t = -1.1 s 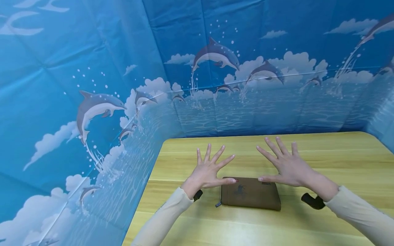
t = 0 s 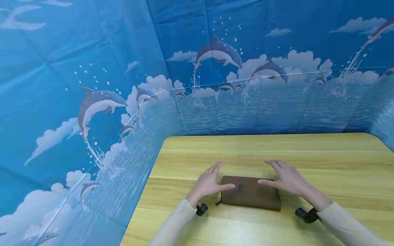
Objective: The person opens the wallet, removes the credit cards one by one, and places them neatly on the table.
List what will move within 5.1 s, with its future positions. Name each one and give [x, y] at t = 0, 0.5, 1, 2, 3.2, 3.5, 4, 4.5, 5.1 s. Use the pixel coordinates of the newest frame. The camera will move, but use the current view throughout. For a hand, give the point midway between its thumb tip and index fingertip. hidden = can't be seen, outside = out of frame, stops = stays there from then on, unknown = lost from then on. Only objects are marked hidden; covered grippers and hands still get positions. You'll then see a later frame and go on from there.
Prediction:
brown zippered wallet: [250, 193] [250, 193] [250, 192] [250, 191] [249, 181] stops
left hand: [233, 172] [232, 179] [232, 185] [233, 187] [232, 178] [232, 178] [232, 180] [228, 185] [223, 192]
right hand: [269, 171] [273, 179] [276, 185] [274, 184] [275, 180] [275, 179] [274, 180] [272, 180] [272, 183]

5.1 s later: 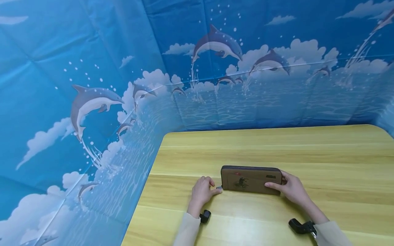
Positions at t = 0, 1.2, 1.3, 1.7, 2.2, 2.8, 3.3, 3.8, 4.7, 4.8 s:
left hand: [224, 189] [224, 190] [224, 190] [223, 189] [223, 186] [223, 186] [222, 185] [221, 182] [221, 176] [221, 175]

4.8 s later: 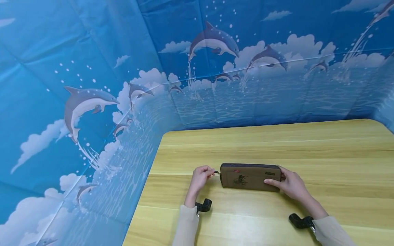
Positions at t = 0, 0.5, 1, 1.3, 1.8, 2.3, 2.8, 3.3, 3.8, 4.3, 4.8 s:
left hand: [220, 173] [221, 166] [225, 166] [227, 166] [232, 165] [244, 165] [255, 165] [260, 166] [268, 166] [265, 166] [259, 167]

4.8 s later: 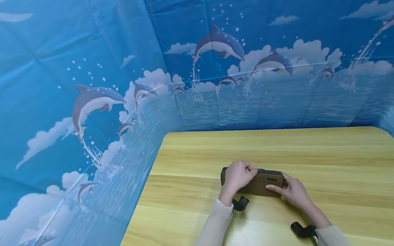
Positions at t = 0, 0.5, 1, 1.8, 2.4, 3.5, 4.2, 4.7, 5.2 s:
left hand: [262, 172] [253, 171] [236, 165] [243, 180] stops
right hand: [276, 182] [276, 181] [276, 181] [277, 180] [276, 183] [269, 176] [269, 172] stops

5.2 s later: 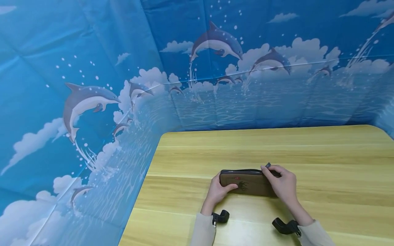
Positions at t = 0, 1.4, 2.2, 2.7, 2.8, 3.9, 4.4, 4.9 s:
right hand: [269, 169] [286, 171] [289, 179] [292, 186] [291, 187] [291, 193] [292, 198] [294, 197]

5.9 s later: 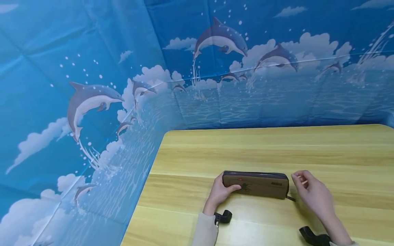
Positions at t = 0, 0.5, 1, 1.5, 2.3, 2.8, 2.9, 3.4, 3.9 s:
left hand: [245, 182] [245, 182] [245, 182] [245, 181] [232, 171] [233, 173] stops
right hand: [299, 178] [284, 178] [283, 176] [282, 176] [282, 178] [282, 178] [282, 178] [284, 178] [285, 179]

